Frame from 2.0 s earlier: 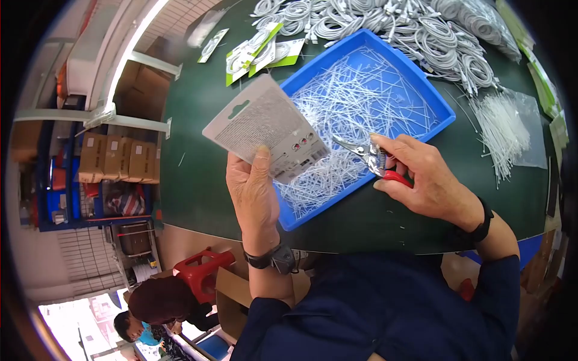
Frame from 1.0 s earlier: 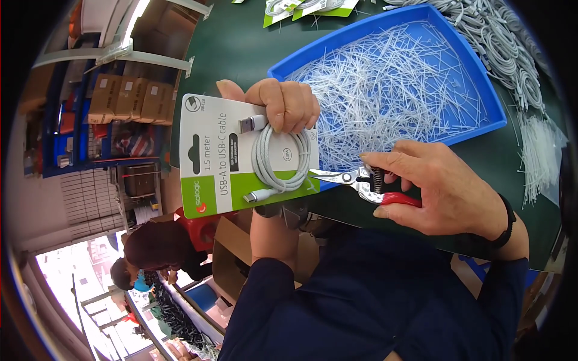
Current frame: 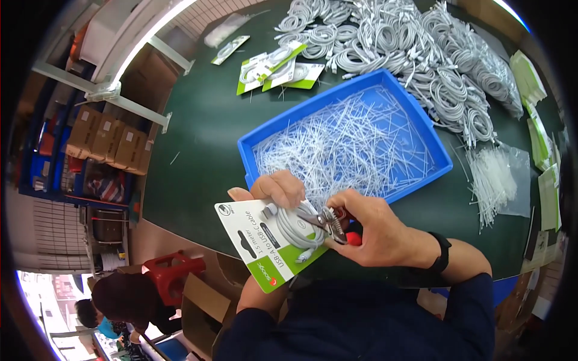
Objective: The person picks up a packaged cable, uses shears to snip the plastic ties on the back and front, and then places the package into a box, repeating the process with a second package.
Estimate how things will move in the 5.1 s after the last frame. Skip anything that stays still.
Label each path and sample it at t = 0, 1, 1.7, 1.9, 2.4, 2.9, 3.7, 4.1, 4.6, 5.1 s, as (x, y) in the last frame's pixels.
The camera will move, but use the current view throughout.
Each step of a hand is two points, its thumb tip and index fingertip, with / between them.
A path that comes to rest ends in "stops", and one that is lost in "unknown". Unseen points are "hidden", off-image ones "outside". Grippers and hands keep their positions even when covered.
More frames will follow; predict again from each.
red-handled shears: (331, 224) (364, 158) (349, 165) (344, 169) (354, 164) (340, 181) (353, 191) (366, 198) (348, 217) (346, 218)
green and white cable package: (274, 238) (199, 248) hidden hidden hidden hidden hidden hidden hidden hidden
green and white cable package: (275, 60) (275, 60) (284, 51) (284, 57) (212, 73) (276, 212) (315, 217) (322, 214) (292, 201) (297, 200)
left hand: (222, 193)/(283, 209) (154, 233)/(174, 234) (288, 66)/(279, 55) (291, 71)/(281, 56) (194, 63)/(195, 64) (248, 175)/(267, 164) (300, 174)/(318, 169) (300, 174)/(315, 167) (275, 179)/(284, 159) (282, 177)/(289, 158)
right hand: (329, 240)/(330, 209) (357, 181)/(365, 148) (347, 185)/(346, 144) (343, 190)/(342, 148) (352, 190)/(349, 145) (356, 205)/(343, 156) (367, 210)/(356, 174) (377, 218)/(369, 180) (363, 238)/(351, 196) (361, 238)/(350, 199)

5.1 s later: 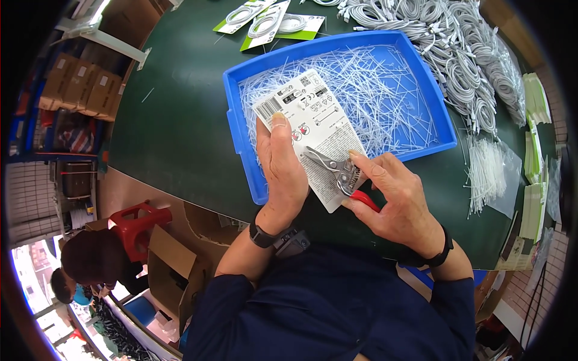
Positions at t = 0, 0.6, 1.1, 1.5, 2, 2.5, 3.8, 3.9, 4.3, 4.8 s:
red-handled shears: (344, 175) (343, 175) (367, 158) (365, 166) (368, 179) (346, 154) (344, 174) (349, 174) (370, 110) (411, 97)
green and white cable package: (312, 138) (314, 137) (315, 140) (318, 146) (323, 146) (228, 167) (263, 166) (268, 168) (304, 181) (303, 187)
left hand: (278, 117)/(287, 97) (280, 119)/(286, 99) (279, 122)/(287, 102) (287, 128)/(294, 109) (302, 129)/(304, 111) (218, 120)/(244, 132) (257, 100)/(290, 141) (262, 99)/(299, 138) (320, 117)/(348, 133) (317, 128)/(347, 142)
right hand: (356, 200)/(353, 153) (352, 198)/(352, 157) (371, 182)/(379, 137) (368, 189)/(376, 147) (370, 203)/(383, 163) (361, 189)/(360, 127) (366, 205)/(353, 155) (372, 203)/(358, 158) (354, 148)/(359, 122) (382, 145)/(375, 123)

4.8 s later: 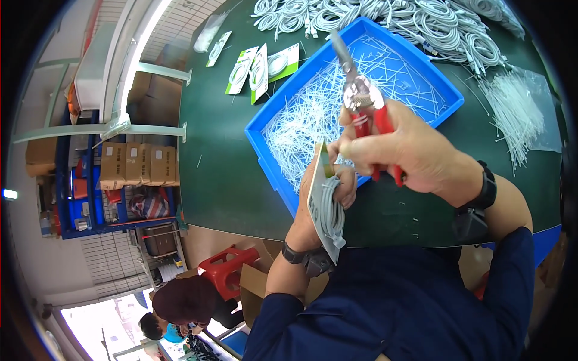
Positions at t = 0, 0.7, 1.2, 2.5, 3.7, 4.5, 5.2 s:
red-handled shears: (360, 93) (394, 54) (390, 64) (378, 88) (338, 151) (374, 167) (371, 183)
green and white cable package: (325, 203) (235, 260) (280, 220) hidden hidden hidden hidden
green and white cable package: (258, 73) (258, 73) (258, 73) (263, 69) (269, 165) (312, 159) (320, 159)
left hand: (318, 152)/(354, 150) (219, 268)/(218, 257) (267, 228)/(269, 225) (285, 73)/(262, 66) (262, 166)/(264, 145) (307, 158)/(313, 139) (308, 158)/(321, 138)
right hand: (347, 151)/(344, 132) (387, 78)/(378, 56) (386, 81)/(377, 62) (376, 114)/(371, 85) (359, 175)/(334, 128) (386, 190)/(376, 146) (384, 208)/(370, 161)

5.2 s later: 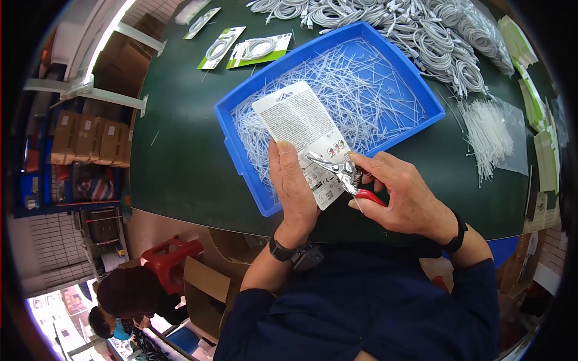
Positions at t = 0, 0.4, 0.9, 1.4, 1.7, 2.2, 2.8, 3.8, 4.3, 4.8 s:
red-handled shears: (349, 177) (346, 173) (355, 160) (351, 172) (354, 173) (352, 176) (374, 136) (302, 201) (315, 185) (312, 177)
green and white cable package: (304, 143) (312, 142) (287, 133) (286, 135) (287, 133) (290, 132) (255, 118) (200, 189) (205, 192) (270, 231)
left hand: (286, 143)/(300, 125) (297, 143)/(306, 125) (266, 129)/(278, 113) (257, 131)/(270, 113) (259, 132)/(273, 112) (268, 131)/(275, 114) (234, 133)/(240, 114) (183, 132)/(219, 171) (171, 148)/(217, 171) (205, 187)/(284, 188)
right hand: (358, 204)/(351, 154) (359, 195)/(353, 149) (368, 185)/(361, 141) (364, 196)/(355, 150) (366, 196)/(356, 152) (359, 198)/(356, 158) (379, 170)/(369, 112) (328, 220)/(306, 180) (336, 203)/(312, 169) (311, 209)/(309, 171)

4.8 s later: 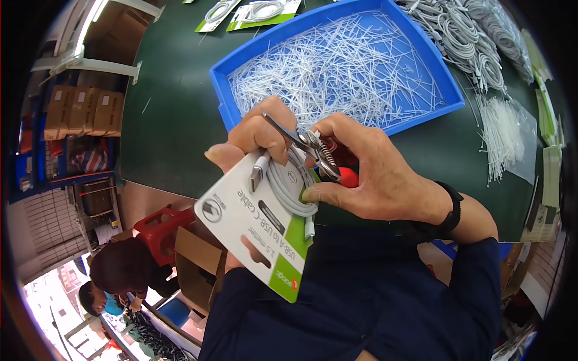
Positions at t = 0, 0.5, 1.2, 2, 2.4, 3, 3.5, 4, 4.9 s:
red-handled shears: (318, 153) (318, 156) (333, 138) hidden hidden (500, 67) (380, 41) (412, 45) hidden
green and white cable package: (266, 215) (316, 224) (318, 221) hidden hidden (151, 171) (201, 52) hidden hidden
left hand: (191, 162)/(284, 165) (266, 230)/(301, 174) (263, 232)/(294, 172) (335, 119)/(350, 104) (361, 77)/(385, 65) (108, 129)/(141, 139) (183, 78)/(194, 67) (268, 22)/(271, 16) (334, 41)/(326, 62)
right hand: (314, 190)/(314, 147) (321, 175)/(322, 146) (322, 171)/(327, 141) (321, 128)/(330, 114) (383, 88)/(378, 81) (474, 59)/(481, 51) (384, 67)/(400, 49) (414, 54)/(433, 43) (431, 15)/(432, 11)

